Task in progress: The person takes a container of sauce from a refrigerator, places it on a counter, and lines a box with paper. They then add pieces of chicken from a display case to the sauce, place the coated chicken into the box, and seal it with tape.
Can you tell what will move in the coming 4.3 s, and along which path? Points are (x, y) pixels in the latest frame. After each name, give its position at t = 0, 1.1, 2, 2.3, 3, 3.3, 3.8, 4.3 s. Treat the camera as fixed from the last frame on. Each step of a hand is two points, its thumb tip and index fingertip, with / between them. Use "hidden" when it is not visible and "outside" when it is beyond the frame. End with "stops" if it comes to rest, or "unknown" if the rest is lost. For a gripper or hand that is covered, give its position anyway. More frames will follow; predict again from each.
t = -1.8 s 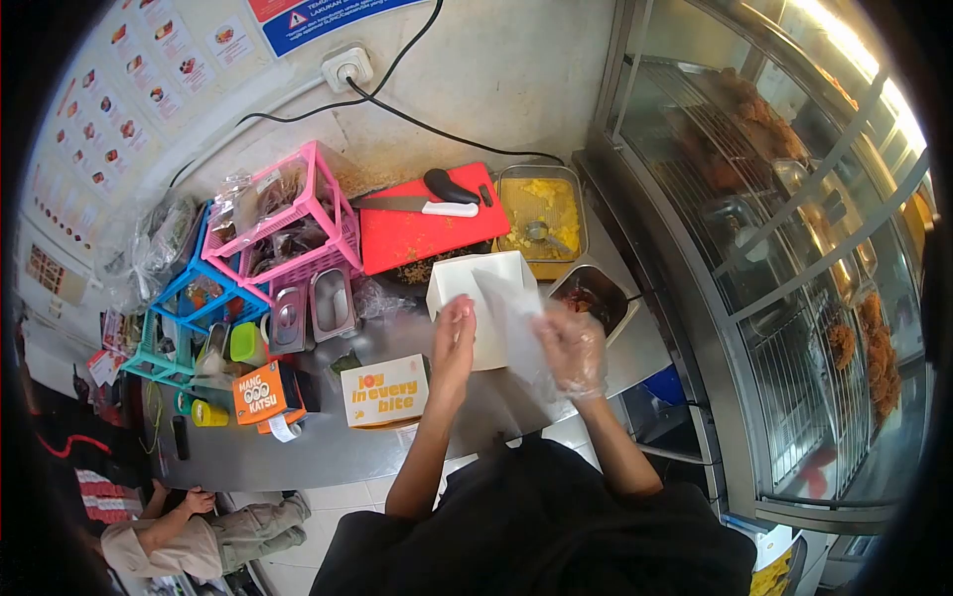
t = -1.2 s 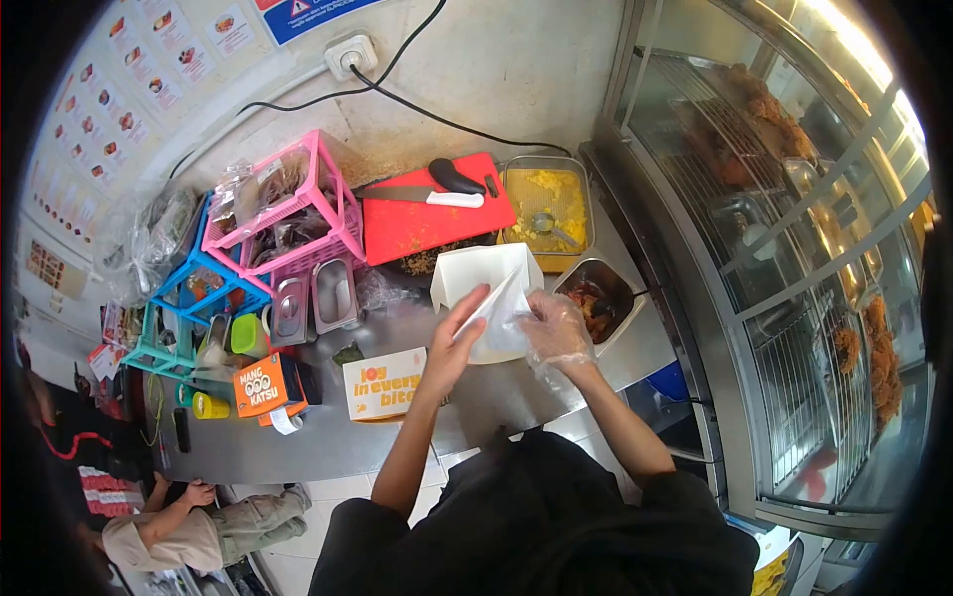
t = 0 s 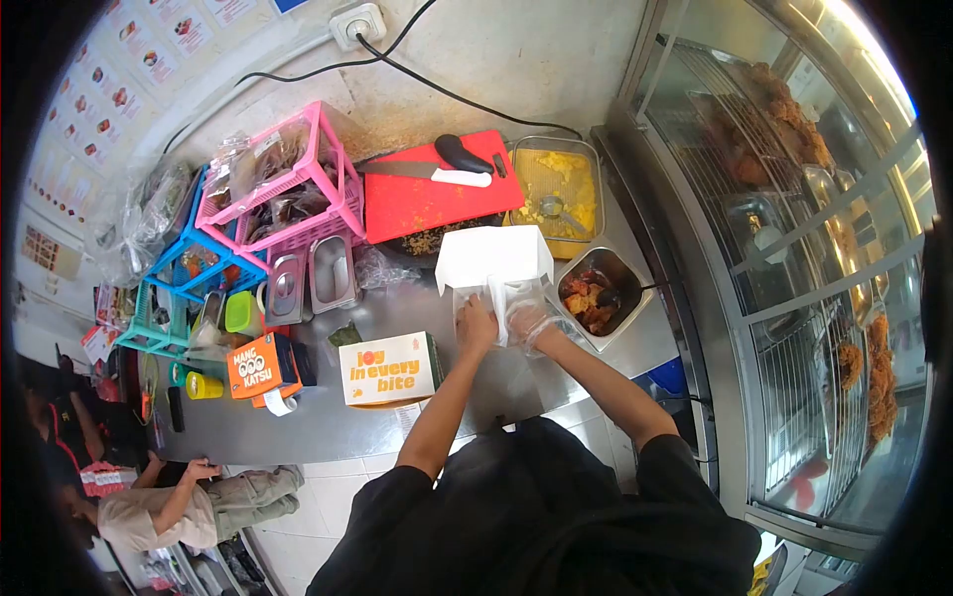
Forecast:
black serving spoon: (634, 289) (634, 289) (634, 289) (625, 286) (600, 280) (596, 284) (582, 290) (596, 300)
left hand: (489, 308)/(475, 295) (487, 324)/(483, 309) (499, 301)/(485, 288) (523, 297)/(510, 287) (560, 301)/(558, 308) stops
right hand: (506, 316)/(509, 311) (501, 312)/(496, 290) (593, 296)/(596, 294) (619, 299)/(625, 294) (609, 293)/(611, 292) (605, 293)/(610, 294) (591, 301)/(597, 301) (602, 300)/(607, 300)

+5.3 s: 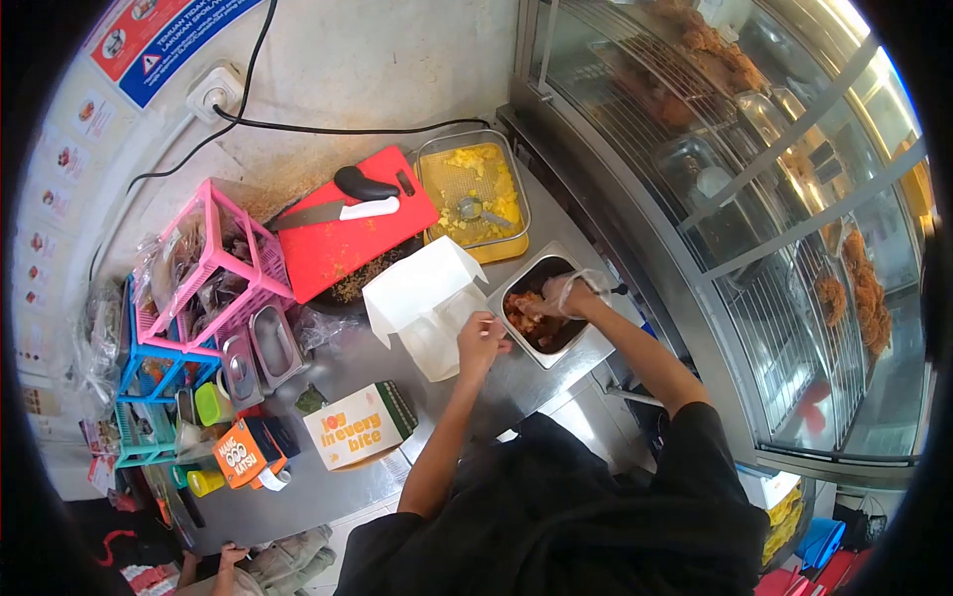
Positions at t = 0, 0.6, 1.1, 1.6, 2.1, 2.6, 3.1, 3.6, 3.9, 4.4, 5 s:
black serving spoon: (533, 305) (481, 308) (453, 333) (537, 313) (551, 314) (465, 325) (557, 304) (543, 314) (541, 305) (483, 313) (563, 302)
scoop of sauced chicken: (520, 305) (475, 298) (441, 339) (462, 324) stops
scoop of sauced chicken: hidden hidden hidden hidden (544, 316) (463, 339) stops
left hand: (497, 317)/(491, 322) (425, 322)/(439, 326) (409, 328)/(426, 328) (528, 348)/(522, 344) (519, 336)/(513, 334) (425, 336)/(438, 331) (526, 345)/(524, 350) (527, 337)/(524, 344) (527, 336)/(525, 343) (431, 327)/(427, 330) (442, 327)/(450, 335)
right hand: (525, 306)/(557, 299) (479, 304)/(518, 322) (468, 355)/(468, 345) (552, 320)/(556, 310) (563, 315)/(564, 311) (491, 335)/(493, 331) (568, 302)/(569, 296) (551, 316)/(548, 309) (554, 306)/(545, 298) (507, 325)/(505, 315) (572, 313)/(572, 303)

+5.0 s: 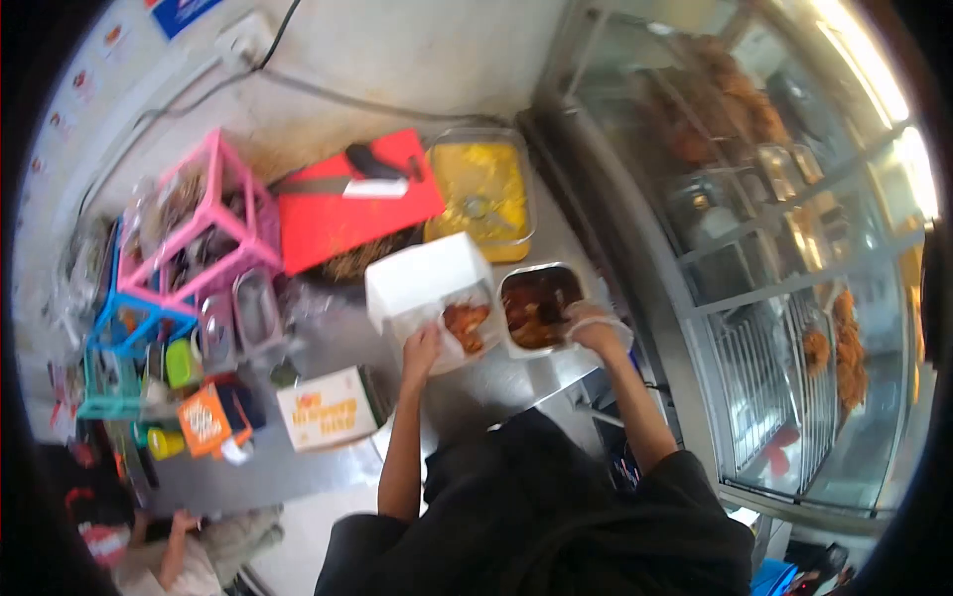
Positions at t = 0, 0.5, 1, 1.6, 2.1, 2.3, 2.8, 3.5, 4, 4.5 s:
steel sauce container: (542, 307) (551, 310) (568, 305) (556, 310) (553, 270) (519, 241) (497, 152) (523, 88) (543, 93) (549, 84)
black serving spoon: (557, 313) (616, 321) stops
sliding glass door: (670, 134) (670, 134) (752, 45) (748, 83) (804, 247) stops
handful of fried chicken strips: hidden (845, 82) (845, 82) (845, 82) (845, 82) (845, 82) (806, 45) (809, 24) (539, 7) (459, 262)
left hand: (432, 320)/(438, 329) (522, 325)/(508, 323) (524, 277)/(501, 272) (527, 317)/(515, 312) (509, 281)/(510, 263) (471, 253)/(473, 232) (438, 161)/(441, 141) (460, 79)/(465, 71) (486, 77)/(492, 63) (492, 70)/(497, 57)
right hand: (564, 325)/(565, 315) (769, 33)/(769, 31) (757, 19)/(737, 7) outside outside (772, 6)/(775, 7) (806, 29)/(809, 33) (799, 8)/(803, 19) (554, 1)/(543, 10) (547, 31)/(551, 42)

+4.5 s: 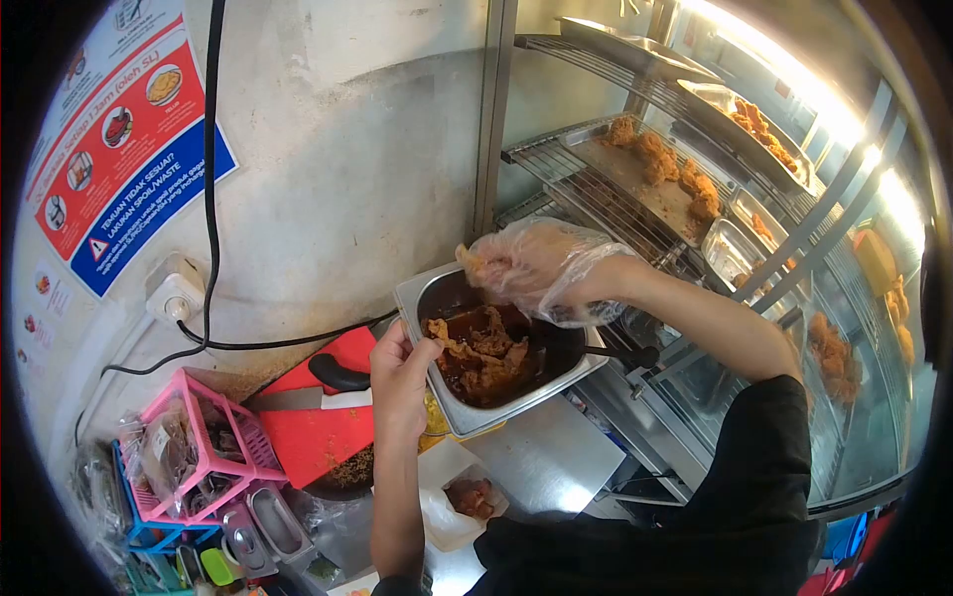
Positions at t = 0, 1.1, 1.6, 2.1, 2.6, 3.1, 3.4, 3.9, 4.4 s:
steel sauce container: (497, 341) (352, 462) (369, 539) (398, 520) (437, 514) (448, 509) (487, 498) (450, 507) (456, 509)
shallow steel tray of chicken bits: (637, 52) (609, 200) (558, 474) (571, 474) (566, 468) stops
handful of fried chicken bits: hidden (608, 533) (608, 533) (608, 533) (550, 441) (568, 423) (472, 476) (420, 486) (420, 486)
left hand: (437, 339)/(438, 321) (305, 496)/(294, 480) (327, 567)/(317, 555) (353, 550)/(344, 538) (390, 538)/(382, 526) (409, 528)/(402, 518) (446, 510)/(444, 500) (408, 525)/(400, 510) (415, 526)/(411, 519)
right hand: (482, 286)/(487, 287) (682, 351)/(696, 314) (599, 522)/(604, 517) (588, 529)/(584, 508) (533, 432)/(536, 414) (558, 425)/(560, 420) (511, 505)/(504, 489) (575, 443)/(575, 432) (571, 448)/(574, 442)

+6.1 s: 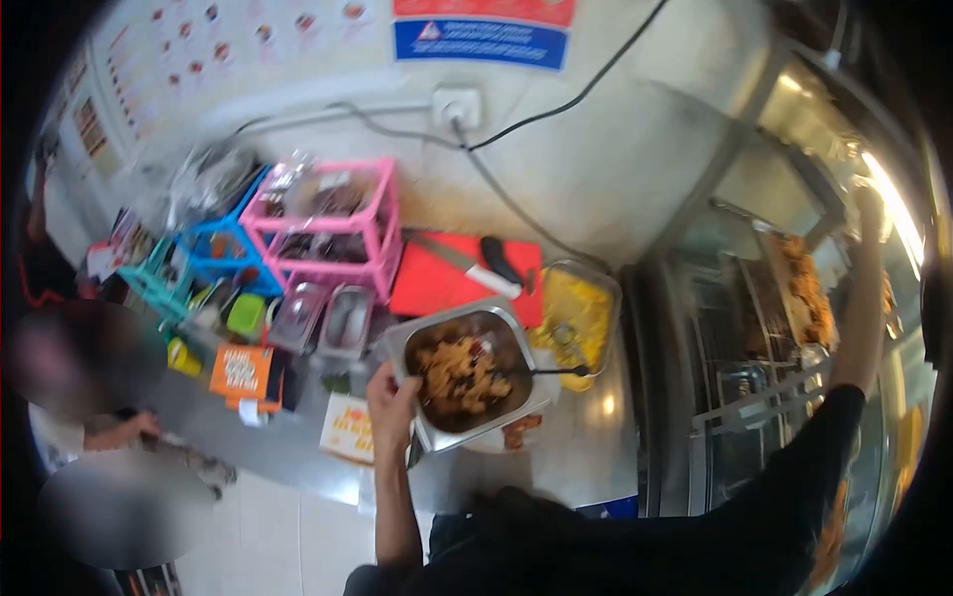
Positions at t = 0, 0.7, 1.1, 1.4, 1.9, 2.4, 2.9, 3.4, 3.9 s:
steel sauce container: (468, 374) (515, 385) (508, 393) (510, 388) (518, 395) stops
black serving spoon: (548, 371) (533, 369) (511, 393) (494, 411) (510, 402) (525, 393) (509, 396) (530, 400) (514, 381)
left hand: (415, 375)/(414, 360) (476, 375)/(481, 363) (470, 379)/(476, 375) (469, 369)/(474, 373) (486, 374)/(487, 381) (484, 372)/(490, 378) (486, 369)/(488, 379) (491, 372)/(482, 389) (490, 363)/(492, 370)
right hand: (854, 174)/(857, 171) (546, 385)/(550, 381) (529, 413)/(535, 409) (524, 411)/(530, 408) (541, 409)/(548, 410) (541, 403)/(548, 401) (533, 410)/(538, 406) (539, 412)/(544, 413) (539, 409)/(540, 405)

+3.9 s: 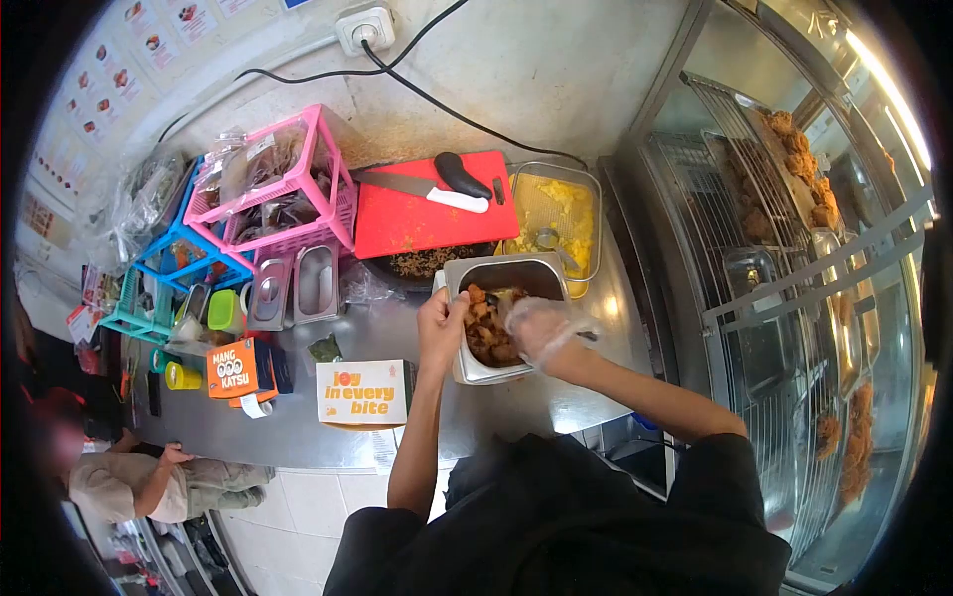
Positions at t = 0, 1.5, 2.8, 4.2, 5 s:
steel sauce container: (508, 316) (517, 327) (519, 323) (519, 327) (494, 339)
black serving spoon: (496, 304) hidden (517, 339) (502, 351) (500, 330)
left hand: (462, 290)/(468, 298) (477, 306)/(471, 329) (479, 299)/(477, 317) (474, 302)/(471, 322) (451, 314)/(457, 319)
right hand: (530, 331)/(530, 326) (525, 343)/(532, 343) (524, 342)/(525, 348) (532, 347)/(530, 338) (523, 331)/(520, 319)

